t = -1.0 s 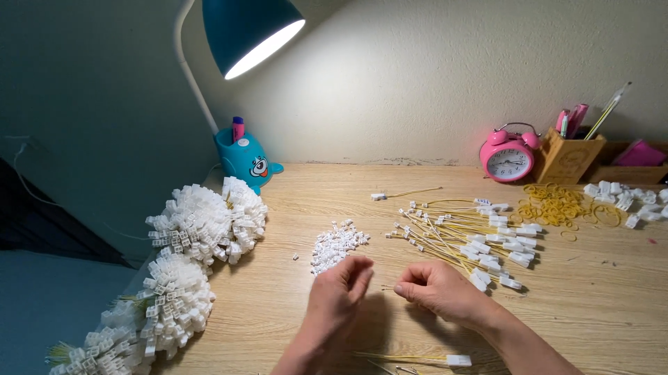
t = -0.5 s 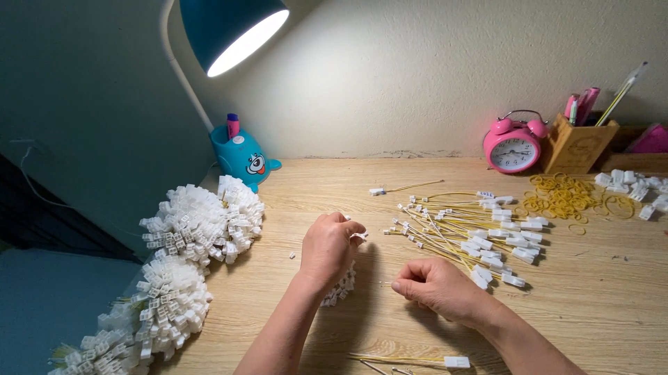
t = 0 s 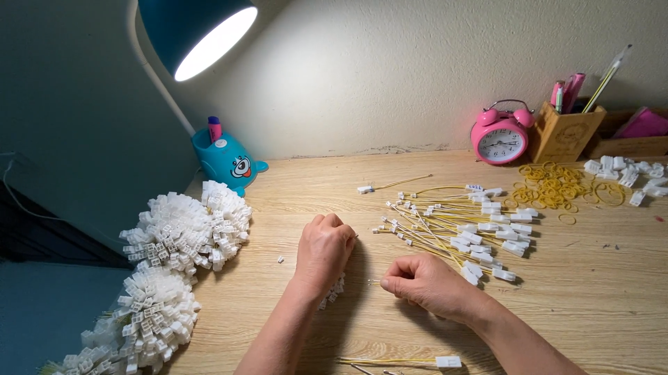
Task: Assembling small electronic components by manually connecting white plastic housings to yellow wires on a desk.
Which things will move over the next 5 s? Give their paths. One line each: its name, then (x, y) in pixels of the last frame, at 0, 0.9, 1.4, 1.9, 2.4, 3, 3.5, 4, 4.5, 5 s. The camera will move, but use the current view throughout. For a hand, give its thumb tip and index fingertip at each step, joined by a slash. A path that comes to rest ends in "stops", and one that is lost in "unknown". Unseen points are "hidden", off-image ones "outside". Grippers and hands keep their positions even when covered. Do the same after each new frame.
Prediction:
yellow wire with metal terminals: (377, 281) (386, 280) (386, 279) (385, 281) (386, 281) (384, 281) (381, 279) (389, 273) (406, 263) (401, 273)
small white plastic housing: hidden (357, 279) (351, 279) (354, 280) (355, 280) (402, 309) (402, 309) (402, 309) (383, 296) (365, 284)
left hand: (349, 235)/(347, 241) (374, 281)/(377, 269) (372, 280)/(375, 271) (370, 278)/(369, 266) (371, 280)/(370, 269) (381, 284)/(383, 280) (378, 281)/(378, 277) (384, 277)/(388, 282) (436, 308)/(430, 288) (384, 266)/(385, 264)
right hand: (381, 281)/(392, 293) (390, 281)/(400, 291) (390, 280)/(398, 289) (389, 284)/(398, 291) (391, 284)/(399, 291) (387, 282)/(397, 291) (383, 280)/(390, 288) (393, 269)/(402, 279) (413, 249)/(417, 255) (403, 258)/(410, 265)

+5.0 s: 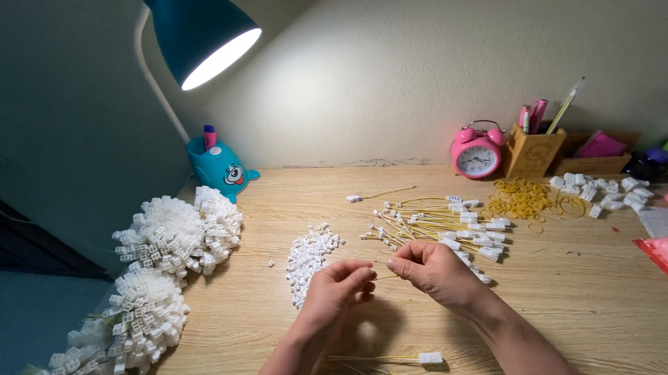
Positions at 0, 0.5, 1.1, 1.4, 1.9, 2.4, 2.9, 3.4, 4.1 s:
yellow wire with metal terminals: (386, 276) (380, 285) (382, 286) (382, 288) (383, 288) (381, 289) (379, 292) (376, 293) (370, 283)
small white plastic housing: (355, 276) (340, 267) (349, 269) (349, 270) (350, 270) (352, 271) (354, 273) (352, 276) (347, 278)
right hand: (389, 262)/(395, 269) (382, 272)/(388, 279) (383, 272)/(387, 279) (383, 274)/(387, 281) (384, 274)/(387, 279) (383, 275)/(387, 281) (380, 278)/(387, 286) (380, 281)/(384, 289) (371, 284)/(373, 287)

